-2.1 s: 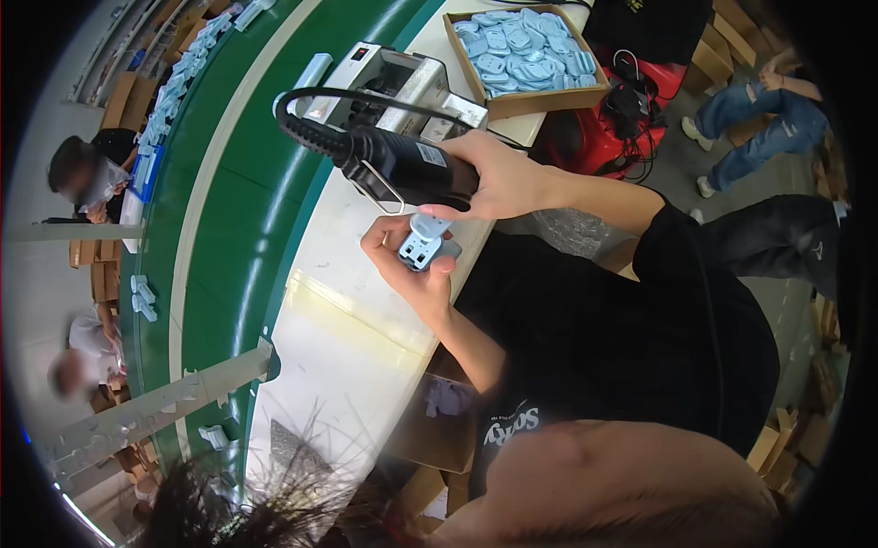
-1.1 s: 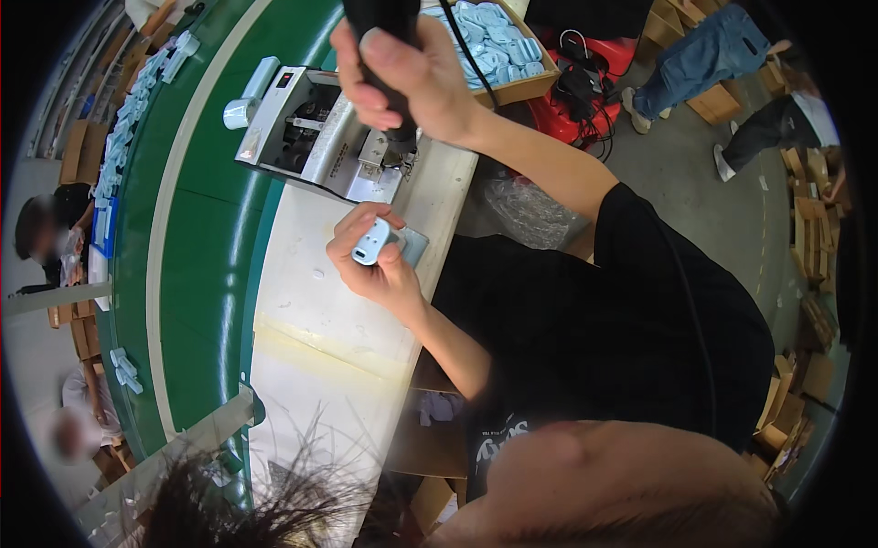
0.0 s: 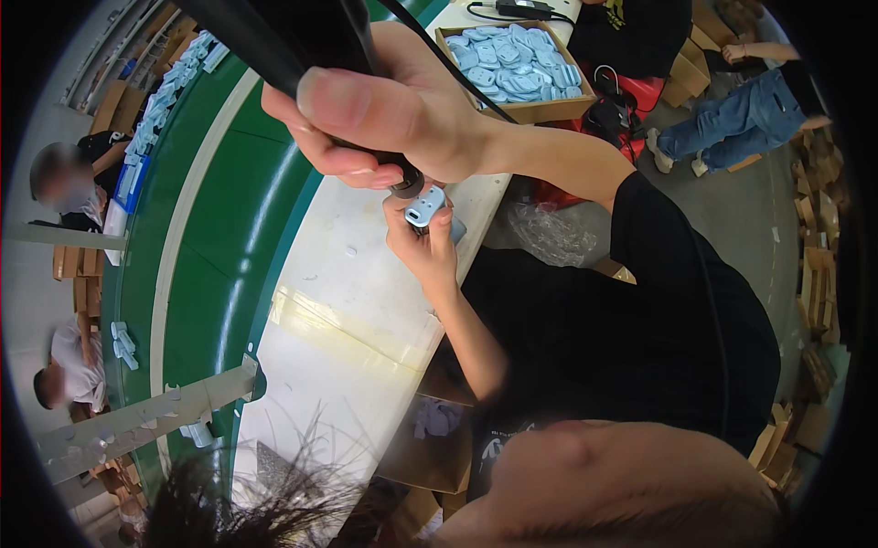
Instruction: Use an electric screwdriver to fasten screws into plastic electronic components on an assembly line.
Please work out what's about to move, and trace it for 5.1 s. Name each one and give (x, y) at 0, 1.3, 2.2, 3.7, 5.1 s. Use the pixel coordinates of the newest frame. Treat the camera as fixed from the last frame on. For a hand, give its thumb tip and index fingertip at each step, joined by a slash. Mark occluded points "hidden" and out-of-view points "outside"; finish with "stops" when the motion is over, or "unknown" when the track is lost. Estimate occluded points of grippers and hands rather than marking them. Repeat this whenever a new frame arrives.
black electric screwdriver: (322, 62) (430, 52) (347, 81) (491, 62) (459, 90)
light blue handheld fan housing: (439, 219) (443, 203) (437, 222) (438, 215) (259, 169)
left hand: (446, 208)/(414, 191) (446, 199)/(416, 186) (445, 200)/(407, 190) (462, 198)/(428, 190) (186, 324)/(185, 335)
right hand: (277, 130)/(353, 153) (405, 73)/(415, 94) (308, 152)/(376, 169) (490, 69)/(460, 78) (454, 145)/(451, 132)

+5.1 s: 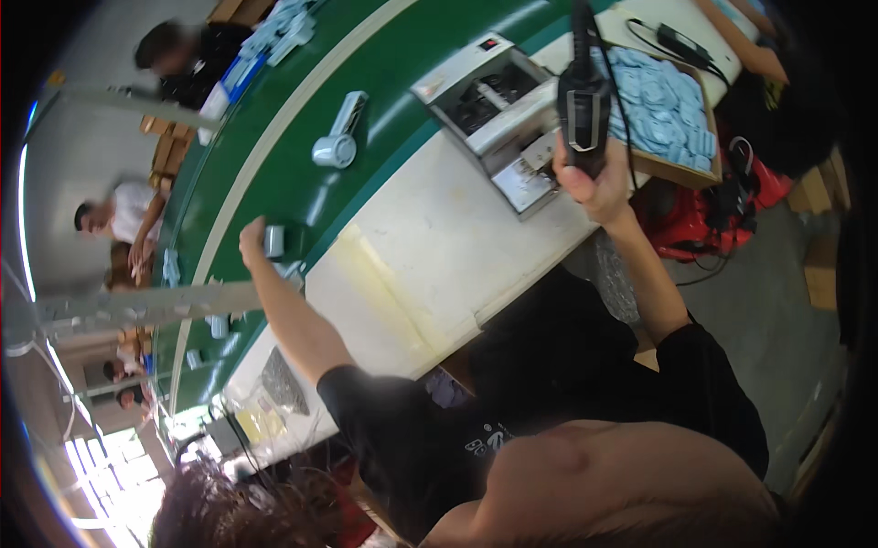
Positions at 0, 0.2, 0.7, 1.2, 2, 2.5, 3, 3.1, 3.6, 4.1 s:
black electric screwdriver: (583, 116) (554, 125) (637, 88) (660, 76) (491, 213) (554, 73) (581, 169) (544, 173) (430, 149) (428, 115)
light blue handheld fan housing: (272, 241) (293, 215) (492, 269) (500, 265) (498, 275) (517, 249) (515, 245) (516, 243) (522, 242) (527, 240)
light blue end cap: hidden hidden hidden hidden (488, 279) (507, 244) (504, 237) (508, 233) (514, 232) (519, 228)
left hand: (258, 218)/(254, 226) (282, 210)/(258, 198) (395, 238)/(361, 204) (522, 258)/(501, 220) (515, 283)/(477, 220) (530, 265)/(511, 217) (529, 255)/(509, 212) (528, 255)/(508, 210) (536, 241)/(510, 209) (542, 239)/(511, 204)
right hand: (556, 173)/(560, 156) (544, 180)/(546, 143) (651, 129)/(667, 95) (656, 103)/(669, 75) (507, 267)/(510, 221) (524, 77)/(513, 84) (652, 10)/(554, 108) outside/(487, 142) (351, 243)/(416, 215) (360, 231)/(427, 203)

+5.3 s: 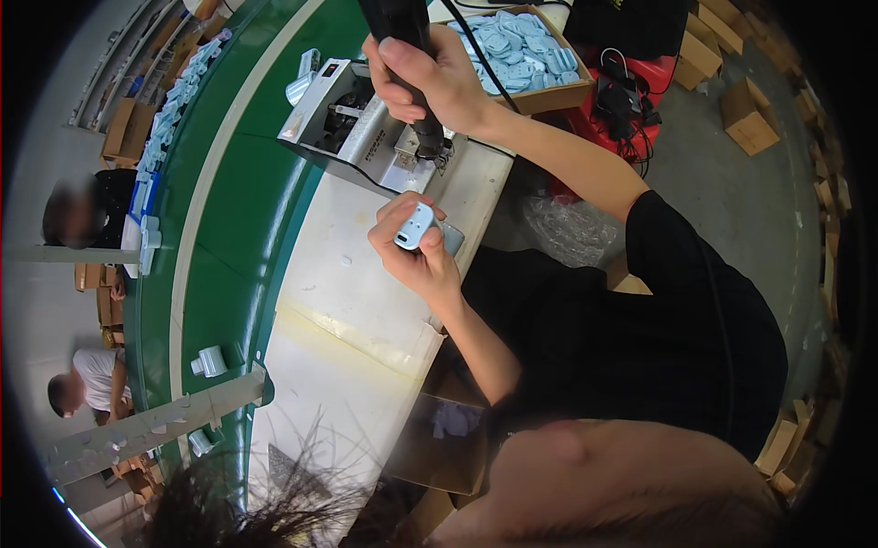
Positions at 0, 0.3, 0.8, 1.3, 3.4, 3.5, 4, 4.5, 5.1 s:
black electric screwdriver: (407, 55) (420, 56) (290, 128) (284, 115) (483, 115) (479, 93) (394, 202) (378, 206) (470, 32)
light blue handheld fan housing: (431, 234) (427, 224) (427, 239) (423, 233) (333, 324) (285, 304) (285, 86) stops
light blue handheld fan housing: (209, 362) (209, 362) (209, 362) (209, 362) (209, 362) (209, 362) (209, 362) (225, 300) (236, 287)
light blue end cap: (414, 226) (410, 216) (414, 220) (410, 217) (350, 257) (296, 229) hidden hidden hidden
left hand: (439, 232)/(406, 205) (436, 221)/(405, 196) (434, 223)/(401, 208) (427, 216)/(400, 202) (381, 244)/(340, 246) (323, 226)/(288, 228) (194, 186)/(189, 193) (222, 319)/(211, 285) (222, 329)/(207, 299)
right hand: (376, 55)/(380, 80) (399, 19)/(386, 62) (199, 133)/(279, 190) (186, 29)/(313, 137) (548, 67)/(482, 76) (476, 125)/(446, 119) (407, 240)/(385, 194) (404, 236)/(398, 195) (483, 74)/(489, 47)

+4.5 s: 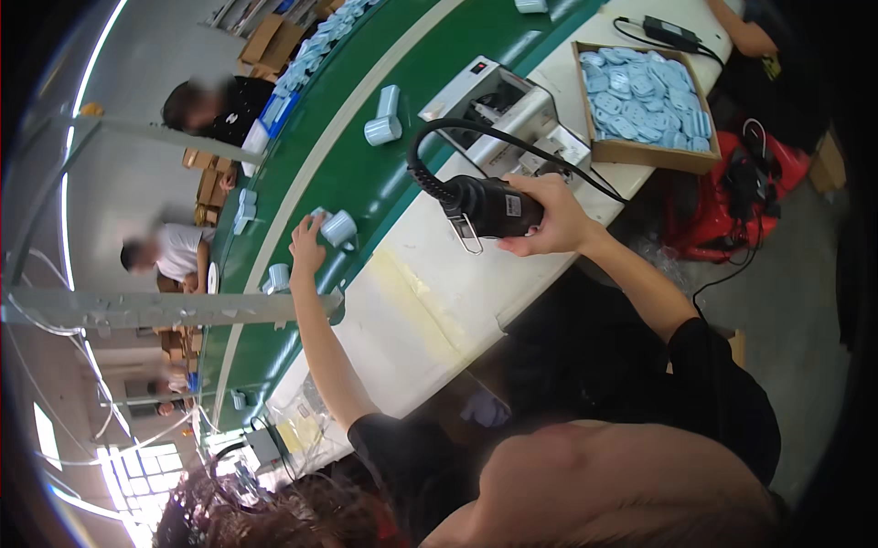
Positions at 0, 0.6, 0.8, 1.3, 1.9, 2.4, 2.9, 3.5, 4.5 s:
black electric screwdriver: (491, 208) (619, 75) (596, 98) (596, 97) (570, 95) (485, 230) (511, 140) (532, 81) hidden
light blue handheld fan housing: (333, 227) (346, 219) (346, 219) (367, 197) (458, 258) (516, 274) (520, 268) (524, 248) (520, 253)
light blue end cap: hidden hidden hidden hidden (557, 209) (518, 270) (519, 260) (512, 228) (515, 227)
left hand: (323, 239)/(324, 207) (320, 247)/(316, 218) (325, 238)/(327, 205) (350, 219)/(339, 200) (427, 235)/(413, 225) (550, 296)/(516, 233) (556, 266)/(529, 226) (523, 245)/(517, 205) (527, 235)/(520, 208)
right hand: (503, 241)/(511, 205) (620, 120)/(633, 95) (625, 134)/(628, 103) (635, 132)/(631, 93) (543, 191)/(560, 167) (513, 276)/(502, 214) (520, 232)/(523, 186) (514, 90)/(510, 101) unknown

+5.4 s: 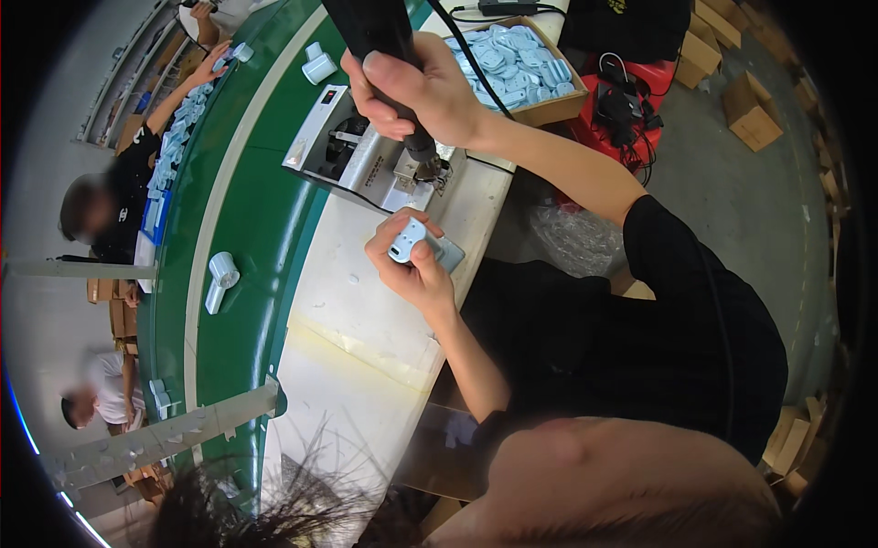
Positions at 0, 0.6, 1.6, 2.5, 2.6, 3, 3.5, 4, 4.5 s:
black electric screwdriver: (388, 62) (407, 90) (243, 151) (383, 85) (380, 94) (317, 139) (231, 167) (213, 170) (213, 163)
left hand: (422, 246)/(398, 219) (420, 250)/(397, 224) (441, 255)/(409, 224) (438, 251)/(405, 216) (432, 254)/(401, 219) (428, 243)/(399, 215) (428, 247)/(405, 224) (424, 247)/(403, 228) (431, 239)/(395, 216)
right hand: (355, 73)/(364, 97) (372, 51)/(363, 103) (211, 230)/(267, 231) (366, 107)/(365, 119) (365, 105)/(370, 124) (227, 98)/(302, 185) (192, 242)/(259, 240) (208, 279)/(293, 253) (216, 263)/(292, 243)

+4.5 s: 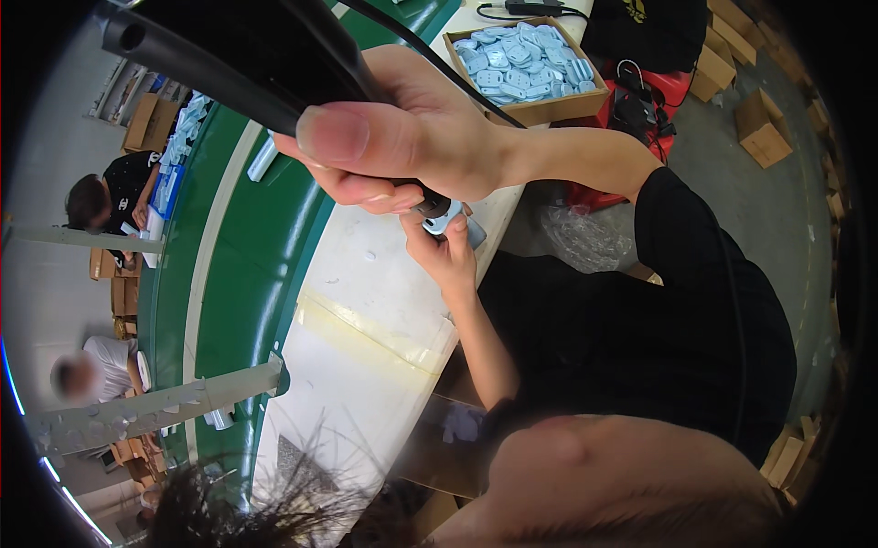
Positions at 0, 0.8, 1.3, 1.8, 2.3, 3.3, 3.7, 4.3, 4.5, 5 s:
black electric screwdriver: (295, 75) (472, 78) (449, 114) (430, 129) (495, 51) (445, 213) (455, 37) (451, 47) (445, 51) (312, 90)
light blue handheld fan housing: (458, 227) (336, 231) (309, 123) (309, 123) (309, 123) (309, 123) (309, 123) (309, 123) (309, 123) hidden
light blue handheld fan housing: (263, 158) (263, 158) (302, 95) (295, 101) (505, 170) (522, 294) (576, 209) (513, 203) (499, 224) (464, 269)
light blue end cap: (443, 216) (327, 244) hidden hidden hidden hidden hidden hidden hidden hidden
light blue end cap: hidden hidden hidden hidden hidden (484, 261) (449, 240) (441, 227) stops
left hand: (460, 214)/(423, 192) (340, 234)/(322, 230) (285, 139)/(265, 125) (266, 135)/(243, 126) (305, 280)/(307, 248) (535, 259)/(467, 233) (471, 233)/(437, 210) (462, 230)/(428, 208) (463, 227)/(430, 205) (463, 218)/(428, 206)
right hand: (288, 159)/(350, 176) (481, 133)/(459, 125) (451, 157)/(445, 127) (443, 169)/(432, 128) (495, 91)/(500, 61) (485, 259)/(480, 219) (426, 73)/(438, 101) (424, 56)/(432, 91) outside/(413, 85) (275, 169)/(330, 182)

